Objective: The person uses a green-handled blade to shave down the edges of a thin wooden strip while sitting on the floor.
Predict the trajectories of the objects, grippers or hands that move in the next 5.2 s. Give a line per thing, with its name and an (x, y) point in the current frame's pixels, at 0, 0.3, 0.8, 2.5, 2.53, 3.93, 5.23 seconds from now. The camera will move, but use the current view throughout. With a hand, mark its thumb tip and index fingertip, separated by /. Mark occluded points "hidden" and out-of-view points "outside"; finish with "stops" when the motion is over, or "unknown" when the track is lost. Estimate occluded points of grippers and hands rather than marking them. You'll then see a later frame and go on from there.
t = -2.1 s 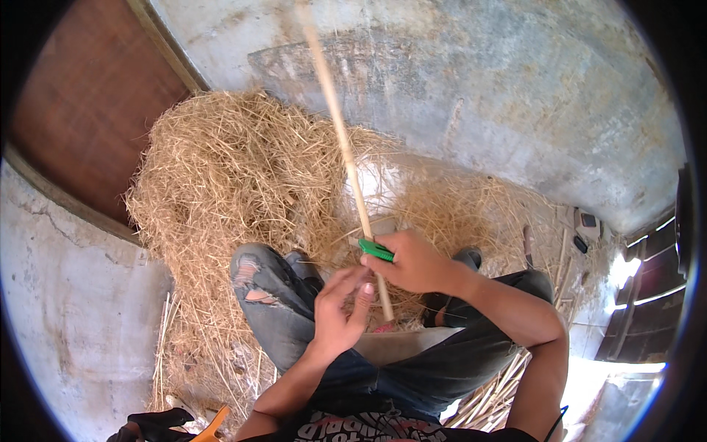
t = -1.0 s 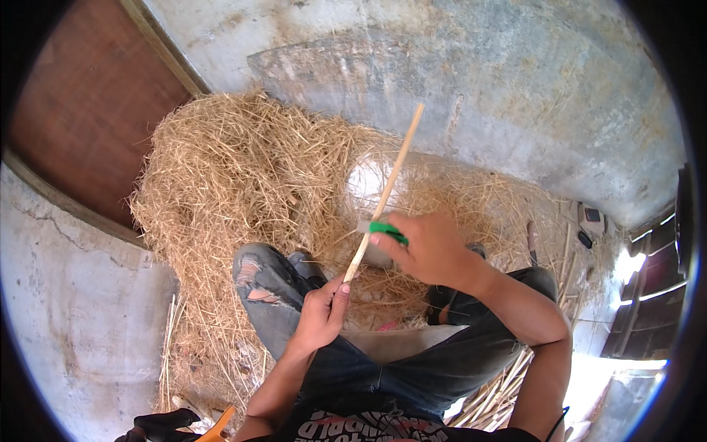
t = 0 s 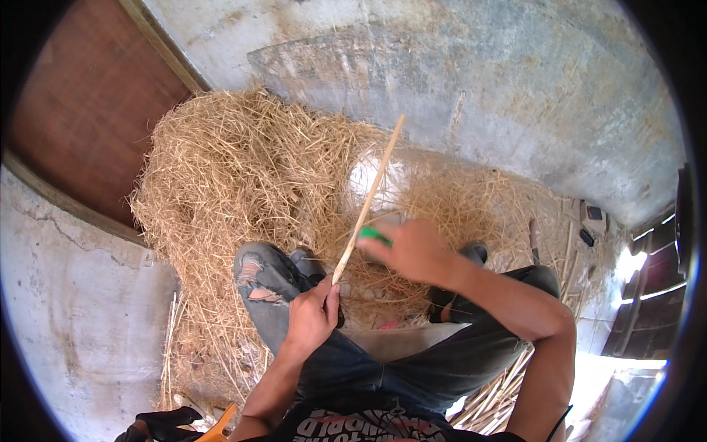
thin wooden strip: (350, 248) (340, 284) (344, 257) (346, 278) (347, 278) (334, 262) (336, 278)
green-handled utility knife: (374, 235) (494, 124) (357, 270) (423, 159) (420, 159) (372, 208) (399, 169)
left hand: (333, 289)/(335, 277) (320, 327)/(324, 314) (329, 301)/(333, 292) (327, 316)/(336, 310) (326, 317)/(336, 310) (321, 305)/(327, 278) (329, 320)/(335, 288)
right hand: (365, 244)/(378, 234) (485, 118)/(491, 136) (350, 282)/(372, 276) (407, 167)/(424, 178) (406, 165)/(423, 176) (370, 212)/(386, 218) (397, 180)/(406, 185)

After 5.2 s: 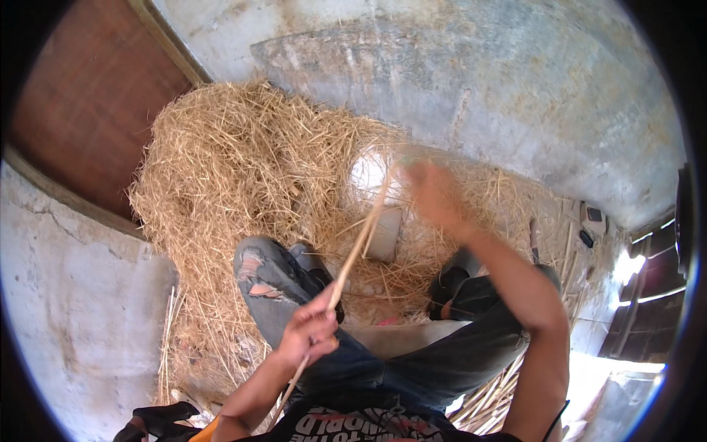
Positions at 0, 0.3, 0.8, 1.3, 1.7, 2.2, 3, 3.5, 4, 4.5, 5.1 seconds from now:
thin wooden strip: (345, 272) (332, 271) (346, 264) (331, 276) (344, 267) (346, 305) (350, 276) (342, 274) (326, 297) (338, 292) (349, 284)
green-handled utility knife: (412, 164) (398, 189) (373, 234) (395, 193) (373, 247) (375, 242) (378, 235) (373, 241) (387, 211) (402, 180) (390, 200)
left hand: (336, 316)/(343, 282) (321, 319)/(323, 287) (341, 308)/(341, 276) (323, 323)/(325, 291) (340, 308)/(340, 277) (324, 351)/(330, 320) (339, 324)/(340, 291) (336, 319)/(335, 286) (315, 349)/(315, 318) (326, 340)/(325, 310) (340, 327)/(340, 294)
right hand: (410, 175)/(418, 180) (444, 141)/(450, 157) (372, 237)/(390, 238) (391, 198)/(406, 205) (363, 261)/(381, 254) (474, 118)/(478, 138) (361, 247)/(370, 241) (365, 245)/(386, 246) (496, 112)/(498, 133) (407, 181)/(410, 197) (388, 205)/(399, 226)

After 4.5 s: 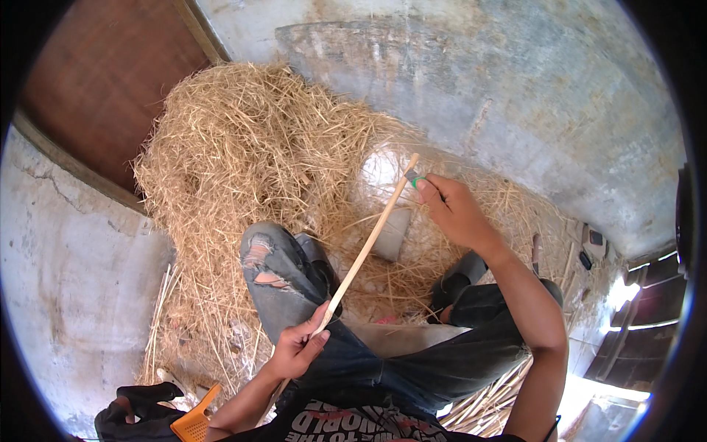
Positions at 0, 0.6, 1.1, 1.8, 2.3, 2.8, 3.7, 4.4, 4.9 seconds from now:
thin wooden strip: (342, 288) (355, 282) (357, 270) (357, 254) (356, 262) (357, 291) (355, 304) (365, 274) (363, 264)
green-handled utility knife: (418, 182) (405, 201) (372, 264) (374, 265) (372, 267) (504, 137) (493, 151) (401, 234) (406, 227)
left hand: (327, 336)/(327, 306) (342, 324)/(344, 291) (348, 310)/(349, 277) (353, 296)/(349, 261) (351, 306)/(347, 271) (341, 334)/(346, 302) (334, 347)/(343, 317) (344, 323)/(361, 293) (351, 304)/(361, 278)
right hand: (423, 184)/(424, 199) (403, 205)/(410, 227) (373, 257)/(388, 272) (369, 274)/(387, 268) (368, 278)/(378, 267) (491, 137)/(491, 147) (479, 144)/(478, 152) (377, 251)/(380, 256) (392, 233)/(398, 238)

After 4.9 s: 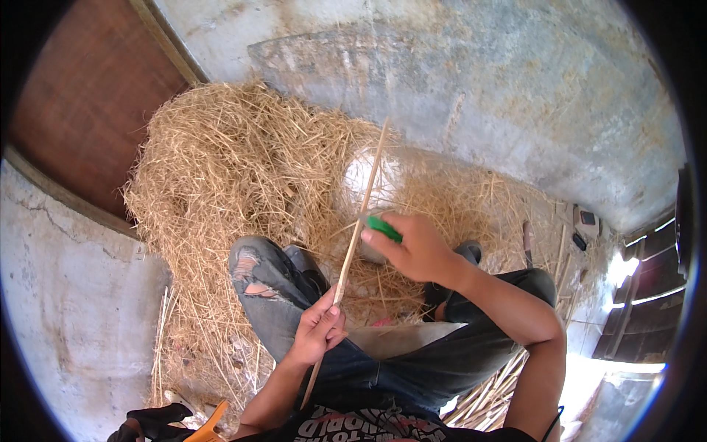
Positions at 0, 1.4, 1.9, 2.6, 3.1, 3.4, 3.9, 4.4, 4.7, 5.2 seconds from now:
thin wooden strip: (346, 267) (345, 268) (339, 270) (334, 283) (327, 281) (322, 299) (333, 278) (327, 297) (325, 288) (332, 296)
green-handled utility knife: (382, 228) (360, 272) (375, 226) (351, 279) (394, 191) (468, 131) (351, 271) (369, 239) (381, 217) (404, 177)
left hand: (337, 308)/(346, 282) (332, 307)/(340, 282) (323, 313)/(332, 294) (320, 324)/(326, 301) (316, 324)/(317, 298) (310, 342)/(311, 318) (325, 318)/(324, 292) (317, 344)/(315, 319) (316, 331)/(313, 303) (316, 344)/(314, 318)
right hand: (368, 235)/(376, 239) (352, 285)/(362, 278) (378, 225)/(388, 228) (346, 282)/(362, 278) (385, 196)/(400, 206) (455, 132)/(466, 160) (342, 283)/(362, 277) (471, 128)/(472, 148) (371, 223)/(384, 226) (399, 188)/(407, 202)

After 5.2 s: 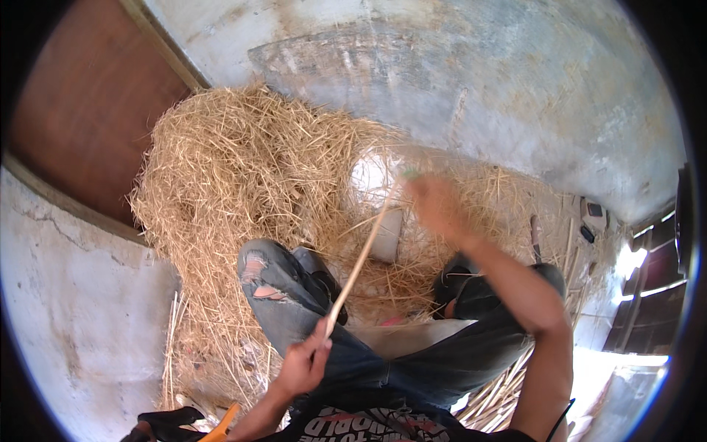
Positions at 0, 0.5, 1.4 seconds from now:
green-handled utility knife: (411, 175) (390, 191) (442, 158)
right hand: (406, 186)/(415, 200) (389, 199)/(399, 213) (428, 151)/(428, 179)

